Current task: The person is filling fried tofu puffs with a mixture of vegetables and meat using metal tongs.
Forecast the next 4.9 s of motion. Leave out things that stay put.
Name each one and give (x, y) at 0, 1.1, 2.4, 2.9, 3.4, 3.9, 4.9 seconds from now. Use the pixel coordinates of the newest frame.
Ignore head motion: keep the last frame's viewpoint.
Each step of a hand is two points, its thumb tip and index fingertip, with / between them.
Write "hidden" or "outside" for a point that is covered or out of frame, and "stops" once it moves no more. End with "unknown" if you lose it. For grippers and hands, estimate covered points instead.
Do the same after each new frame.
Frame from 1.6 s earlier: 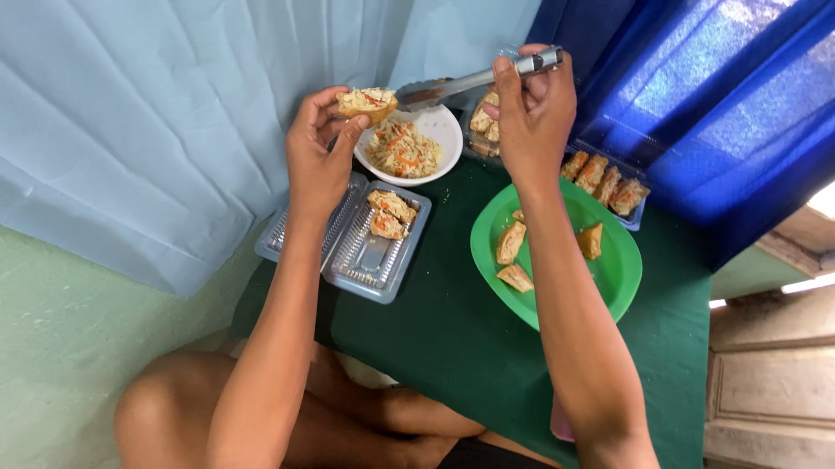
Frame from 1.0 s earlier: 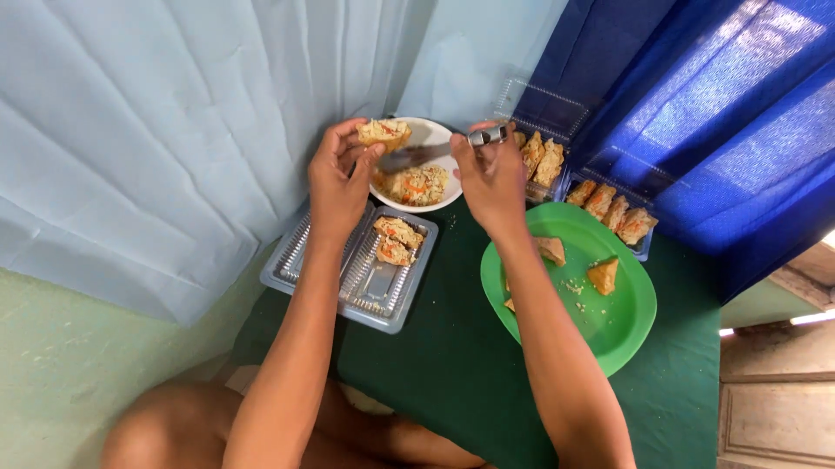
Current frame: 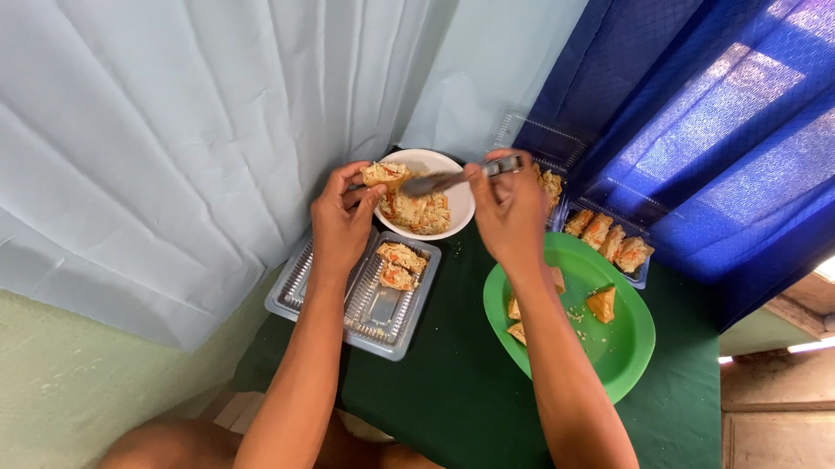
metal tongs: (462, 176) (491, 176) (498, 166) (490, 162) (477, 170) (511, 159) (496, 158)
left hand: (380, 187)/(367, 167) (384, 189)/(369, 168) (393, 196)/(385, 164) (394, 194)/(385, 168) (393, 195)/(384, 171) (397, 194)/(388, 171) (399, 202)/(391, 174)
right hand: (463, 166)/(480, 161) (500, 162)/(514, 158) (527, 159)/(539, 146) (541, 148)/(537, 159) (512, 154)/(510, 164) (560, 143)/(561, 147) (541, 146)/(547, 141)

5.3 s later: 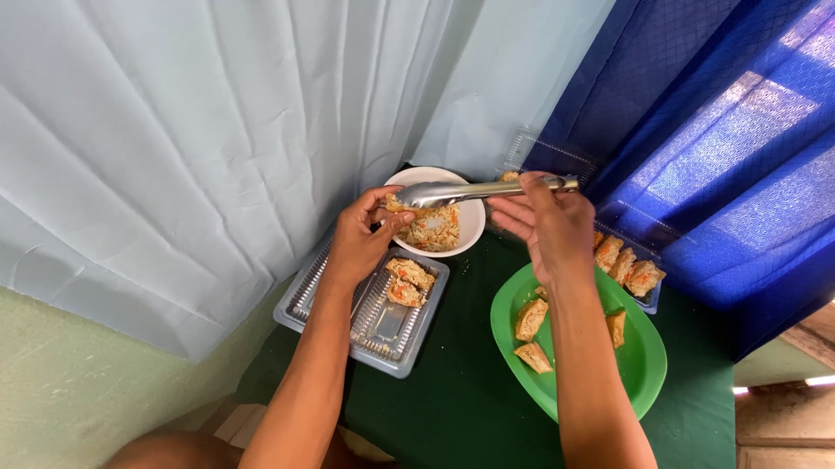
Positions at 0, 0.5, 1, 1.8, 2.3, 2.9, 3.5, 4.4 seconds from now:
metal tongs: (487, 190) (481, 197) (494, 196) (531, 180) (501, 186) (499, 181) (487, 191) (498, 181)
right hand: (528, 176)/(527, 177) (495, 188)/(506, 182) (507, 188)/(519, 184) (564, 171)/(569, 166) (536, 176)/(544, 167) (550, 169)/(544, 179) (523, 175)/(522, 184) (539, 167)/(538, 178)

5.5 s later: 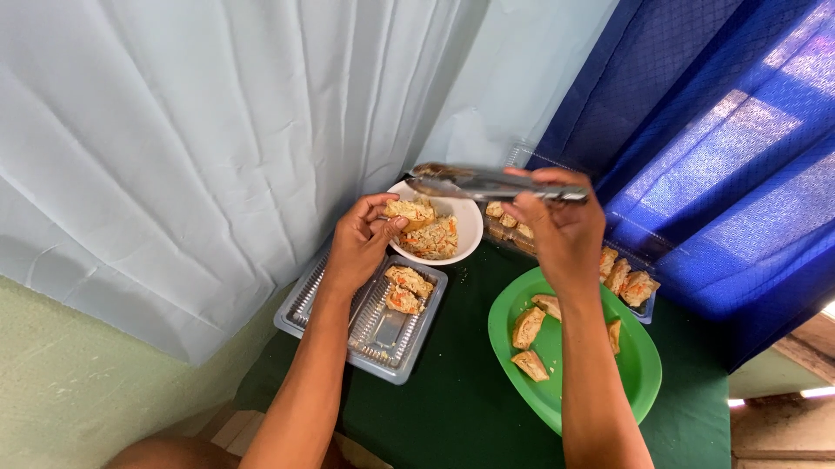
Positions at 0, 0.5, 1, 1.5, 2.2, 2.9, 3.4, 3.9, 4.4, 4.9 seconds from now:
metal tongs: (496, 186) (480, 200) (471, 204) (473, 205) (486, 206) (492, 214) (471, 231) (465, 236) (450, 250) (473, 265)
stuffed tofu puff: (410, 211) (404, 210) (405, 214) (406, 215) (401, 210) (406, 207) (405, 207) (396, 231) (396, 243) (388, 316)
left hand: (405, 220)/(398, 197) (409, 219)/(402, 195) (404, 220)/(398, 201) (405, 222)/(397, 204) (403, 219)/(394, 202) (404, 220)/(394, 197) (400, 217)/(390, 197) (396, 239)/(382, 213) (389, 253)/(376, 229) (383, 325)/(374, 295)
right hand: (519, 189)/(533, 174) (522, 186)/(514, 202) (512, 194)/(504, 203) (512, 194)/(505, 203) (526, 195)/(520, 204) (515, 205)/(528, 200) (484, 252)/(502, 229) (492, 242)/(511, 223) (452, 245)/(445, 231) (410, 351)/(421, 314)

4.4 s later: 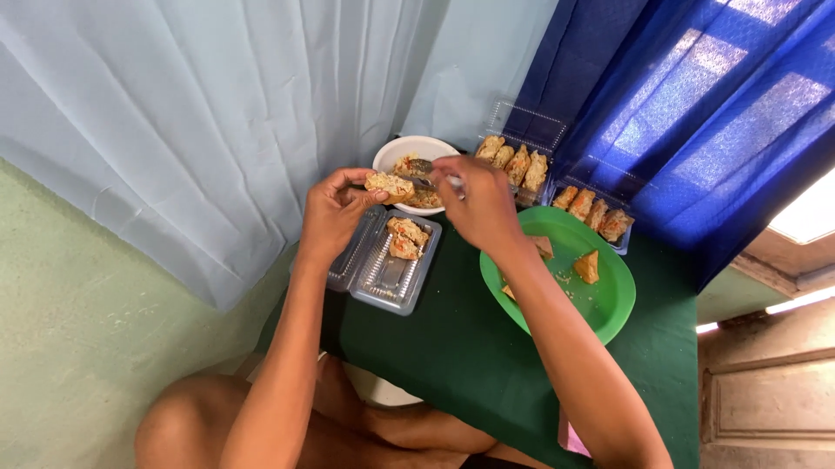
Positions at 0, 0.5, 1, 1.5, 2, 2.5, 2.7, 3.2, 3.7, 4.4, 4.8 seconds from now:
metal tongs: (436, 177) (456, 186) stops
stuffed tofu puff: (389, 186) (387, 248) (393, 256) stops
left hand: (384, 196)/(371, 176) (383, 259)/(373, 235) (386, 269)/(381, 245) (390, 267)/(383, 243) (385, 270)/(382, 244) (373, 265)/(370, 234) (389, 234)/(386, 213) (407, 179)/(414, 184) (412, 180)/(405, 182) (418, 178)/(404, 183) (399, 166)/(398, 162)
right hand: (439, 180)/(431, 167) (408, 276)/(415, 245) (408, 277)/(418, 258) (405, 277)/(414, 262) (403, 278)/(415, 263) (412, 277)/(421, 259) (434, 230)/(430, 238) (435, 195)/(428, 195) (443, 180)/(436, 171) (430, 185)/(426, 179) (431, 176)/(426, 160)

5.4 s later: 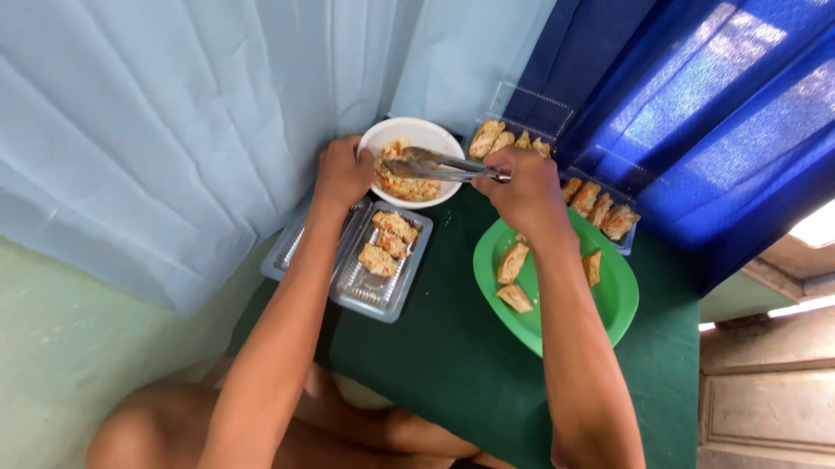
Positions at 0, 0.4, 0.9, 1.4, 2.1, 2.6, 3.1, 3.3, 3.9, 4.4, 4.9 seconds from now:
metal tongs: (449, 167) (457, 141) (464, 144) (472, 140) (463, 165) (437, 165) (465, 147) (447, 168) (457, 154) (483, 147) (480, 158)
left hand: (366, 150)/(368, 146) (370, 151)/(376, 141) (374, 149)/(378, 132) (371, 147)/(375, 133) (372, 148)/(374, 136) (368, 148)/(373, 136) (367, 149)/(373, 138) (367, 150)/(374, 141) (370, 154)/(377, 147) stops
right hand: (476, 185)/(486, 165) (458, 148)/(475, 132) (466, 156)/(481, 139) (475, 151)/(487, 134) (476, 153)/(485, 162) (439, 170)/(448, 152) (465, 151)/(481, 136) (450, 176)/(457, 154) (459, 157)/(473, 144) (486, 151)/(493, 136) (482, 162)/(492, 153)

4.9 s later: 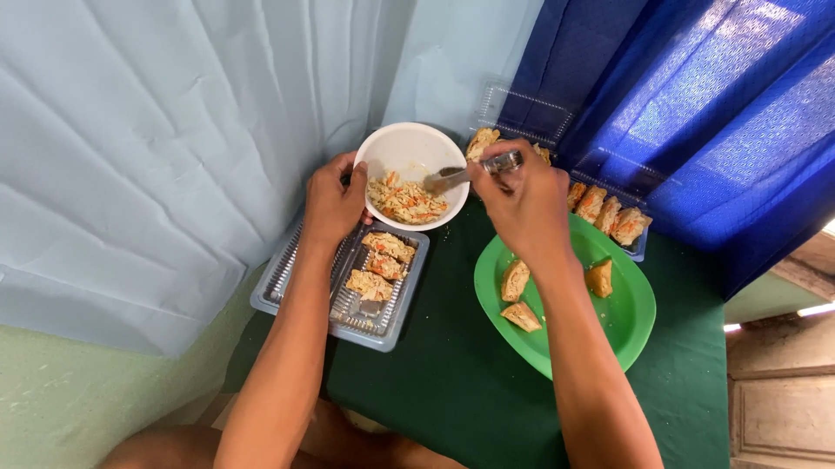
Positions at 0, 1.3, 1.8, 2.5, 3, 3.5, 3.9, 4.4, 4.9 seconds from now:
metal tongs: (471, 172) (443, 186) stops
fried tofu puff: (521, 315) (521, 315) (532, 316) (539, 293) (536, 307) stops
fried tofu puff: (514, 280) (514, 280) (514, 280) (514, 280) (524, 262) (528, 272) (525, 280) (534, 275) (525, 261)
left hand: (359, 166)/(366, 162) (477, 240)/(492, 244) (513, 309)/(518, 299) (522, 287)/(526, 274) (513, 267)/(511, 258) (514, 277)/(517, 260) (509, 266)/(510, 251) (529, 279)/(521, 267) (518, 261)/(514, 258)
right hand: (474, 175)/(484, 165) (562, 253)/(553, 233) (618, 279)/(608, 262) (562, 295)/(551, 289) (554, 278)/(548, 270) (535, 281)/(537, 255) (556, 276)/(555, 254) (576, 264)/(560, 256) (615, 295)/(596, 271)

